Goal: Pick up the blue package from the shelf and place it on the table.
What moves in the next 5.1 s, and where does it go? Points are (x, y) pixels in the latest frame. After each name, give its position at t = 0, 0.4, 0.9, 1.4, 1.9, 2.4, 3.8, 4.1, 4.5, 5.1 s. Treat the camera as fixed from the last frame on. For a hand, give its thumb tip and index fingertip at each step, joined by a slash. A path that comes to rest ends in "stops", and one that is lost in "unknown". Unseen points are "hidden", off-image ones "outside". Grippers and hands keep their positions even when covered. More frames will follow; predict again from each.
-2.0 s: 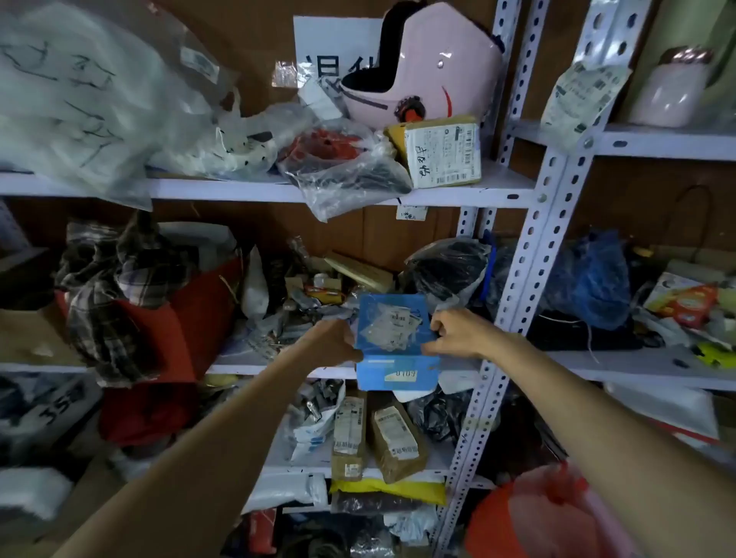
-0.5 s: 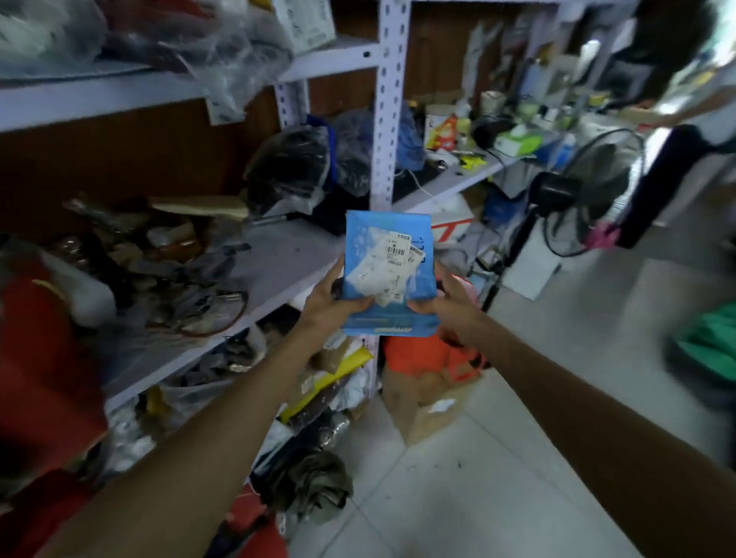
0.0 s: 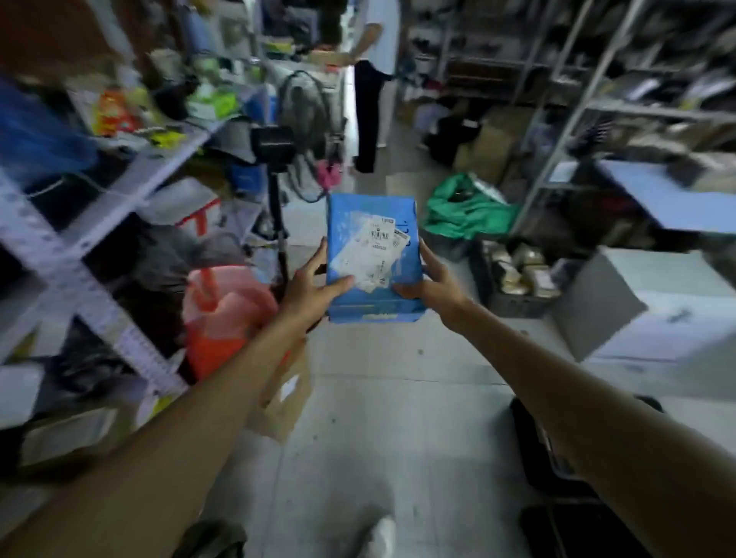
blue package: (374, 257) (526, 242) (621, 240) (659, 205) (713, 202) outside outside outside outside outside
left hand: (355, 279)/(330, 239) (504, 250)/(487, 212) (594, 242)/(591, 214) (635, 203)/(643, 184) (692, 198)/(702, 184) outside outside outside outside outside
right hand: (393, 290)/(411, 244) (534, 275)/(550, 237) (620, 261)/(660, 250) (651, 219)/(682, 214) (703, 212)/(732, 211) outside outside outside outside outside

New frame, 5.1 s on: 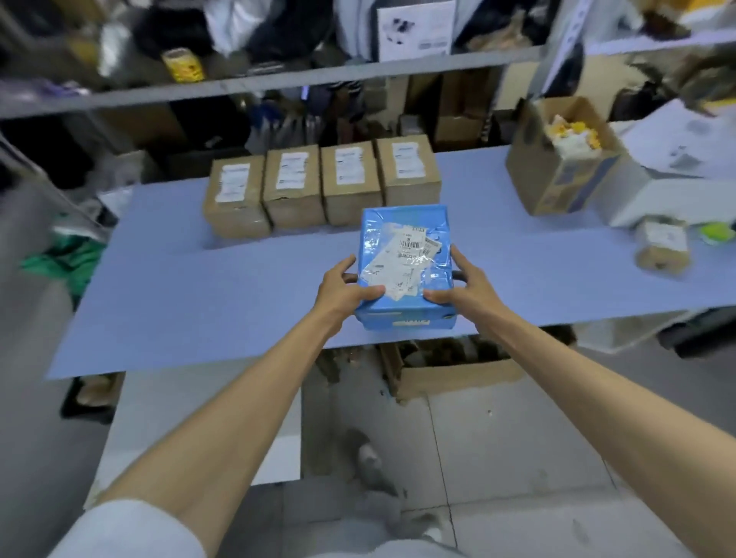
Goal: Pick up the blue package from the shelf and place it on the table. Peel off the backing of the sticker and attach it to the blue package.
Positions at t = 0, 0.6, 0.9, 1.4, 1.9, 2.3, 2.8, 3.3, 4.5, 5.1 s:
blue package: (405, 265) (357, 240) (354, 239) (353, 253) (352, 250) (353, 251) (352, 250) (353, 250) (349, 245) (349, 245)
yellow fragile sticker: (408, 259) (408, 259) (408, 259) (408, 259) (408, 259) (404, 258) (409, 258) (411, 247) (357, 214) (359, 217)
left hand: (384, 289)/(351, 258) (343, 269)/(332, 254) (343, 263)/(332, 246) (340, 269)/(319, 244) (337, 260)/(319, 240) (335, 261)/(318, 239) (335, 260)/(318, 238) (336, 260)/(319, 239) (350, 214)/(345, 215) (344, 220)/(345, 220)
right hand: (421, 293)/(438, 248) (372, 262)/(388, 221) (370, 260)/(384, 219) (375, 269)/(382, 230) (381, 248)/(390, 231) (401, 252)/(419, 251) (413, 258)/(416, 253) (413, 243)/(414, 238) (355, 214)/(354, 211) (357, 215)/(356, 215)

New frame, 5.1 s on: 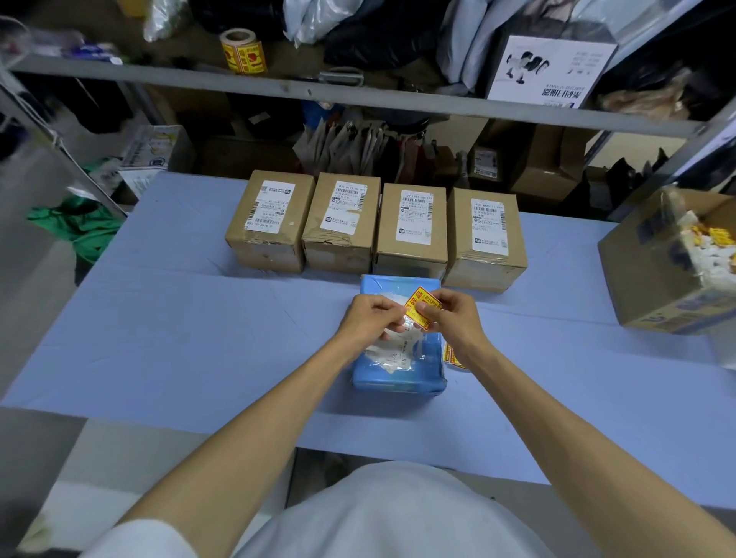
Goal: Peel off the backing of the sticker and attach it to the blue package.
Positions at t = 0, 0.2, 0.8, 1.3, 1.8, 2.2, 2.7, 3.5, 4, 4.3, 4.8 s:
white sticker backing paper: hidden hidden hidden hidden hidden hidden hidden (405, 300) (403, 296) (397, 299) (382, 304)
left hand: (403, 308)/(404, 310) (403, 311)/(408, 312) (406, 310)/(409, 312) (406, 303)/(411, 306) (409, 301)/(413, 304) (402, 299)/(409, 304) (403, 295)/(410, 302) (400, 295)/(404, 302) (396, 289)/(396, 301) (406, 283)/(410, 303) (381, 294)/(385, 305)
right hand: (419, 303)/(418, 303) (421, 302)/(421, 302) (422, 298)/(426, 293) (413, 301)/(415, 303) (404, 303)/(405, 305) (409, 298)/(404, 303) (410, 299)/(403, 299) (416, 293)/(409, 302) (424, 287)/(418, 296) (418, 288)/(409, 296) (434, 289)/(427, 293)

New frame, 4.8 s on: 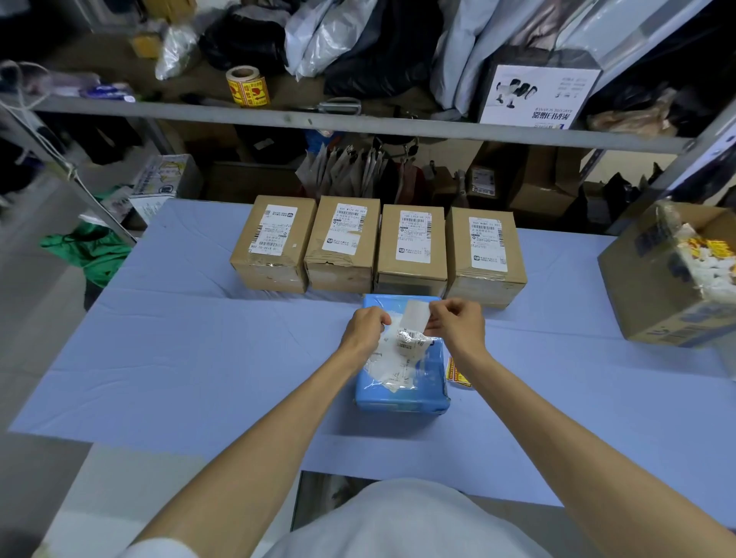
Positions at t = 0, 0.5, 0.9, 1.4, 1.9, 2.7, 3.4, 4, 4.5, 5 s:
yellow fragile sticker: (415, 316) (411, 317) (414, 319) (406, 308) (407, 318) (403, 355) (402, 365) (397, 365) (403, 367) (403, 367)
white sticker backing paper: (383, 323) hidden hidden hidden hidden hidden hidden hidden (389, 327) (390, 306)
left hand: (382, 313)/(386, 324) (388, 318)/(396, 312) (429, 312)/(416, 312) (399, 301)/(398, 303) (400, 312)/(395, 312) (393, 351)/(374, 339) (395, 367)/(387, 353) (398, 367)/(394, 352) (380, 336)/(386, 320) (403, 308)/(393, 302)
right hand: (434, 307)/(427, 312) (428, 310)/(421, 315) (428, 309)/(421, 317) (430, 306)/(427, 312) (419, 314)/(421, 317) (408, 355)/(429, 335) (411, 363)/(423, 354) (402, 370)/(399, 356) (399, 343)/(391, 323) (398, 309)/(395, 308)

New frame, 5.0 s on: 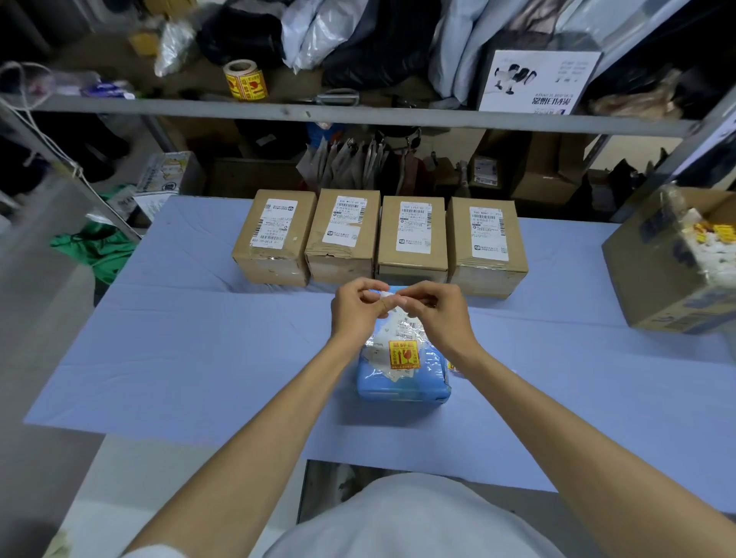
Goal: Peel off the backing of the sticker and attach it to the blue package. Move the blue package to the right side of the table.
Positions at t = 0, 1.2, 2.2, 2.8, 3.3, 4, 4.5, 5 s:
white sticker backing paper: (389, 296) (413, 288) (407, 277) (545, 284) outside hidden hidden hidden
left hand: (401, 298)/(392, 292) (415, 287)/(406, 276) (407, 279)/(410, 277) (546, 280)/(545, 280) (679, 247)/(666, 252) (673, 220)/(674, 221) (486, 234)/(495, 229) (391, 316)/(377, 285)
right hand: (396, 299)/(394, 297) (415, 287)/(417, 290) (411, 280)/(407, 265) (553, 284)/(561, 287) outside outside (525, 242)/(524, 232) (439, 306)/(441, 290)

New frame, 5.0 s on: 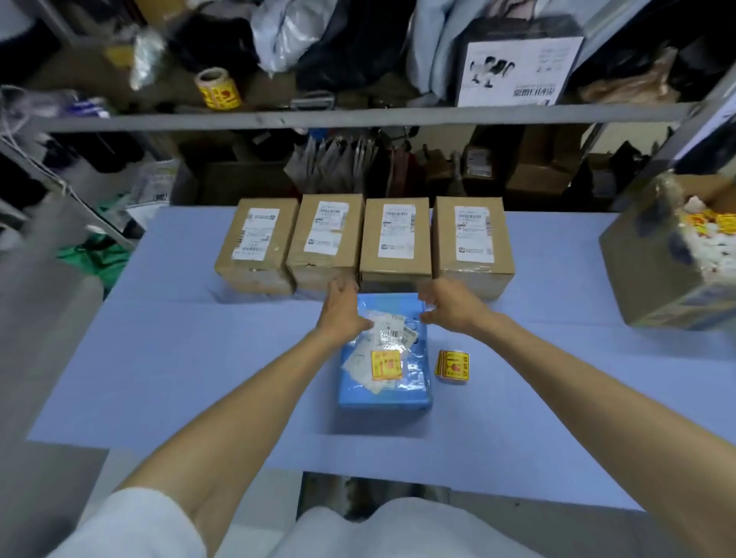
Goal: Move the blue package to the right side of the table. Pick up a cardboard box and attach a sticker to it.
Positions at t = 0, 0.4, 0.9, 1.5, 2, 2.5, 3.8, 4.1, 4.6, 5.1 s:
blue package: (385, 351) (387, 350) (390, 345) (533, 343) (580, 284) (559, 256) stops
yellow fragile sticker: (386, 365) (386, 365) (389, 360) (537, 354) (590, 287) (569, 257) stops
labeled brown cardboard box: (471, 244) (471, 244) (471, 244) (471, 244) (471, 244) (471, 244) (471, 239) (476, 237) (490, 252) (471, 323)
left hand: (372, 326)/(357, 295) (379, 357)/(350, 322) (381, 364)/(363, 317) (523, 359)/(516, 302) (578, 291)/(563, 247) (551, 256)/(536, 227) (475, 250)/(442, 220) (474, 254)/(456, 213) (477, 275)/(453, 233) (448, 338)/(427, 303)
right hand: (419, 316)/(421, 298) (404, 356)/(425, 316) (397, 359)/(425, 318) (547, 359)/(579, 335) (605, 296)/(623, 272) (584, 261)/(596, 237) (483, 251)/(503, 225) (482, 250)/(501, 223) (500, 263)/(520, 227) (479, 333)/(514, 301)

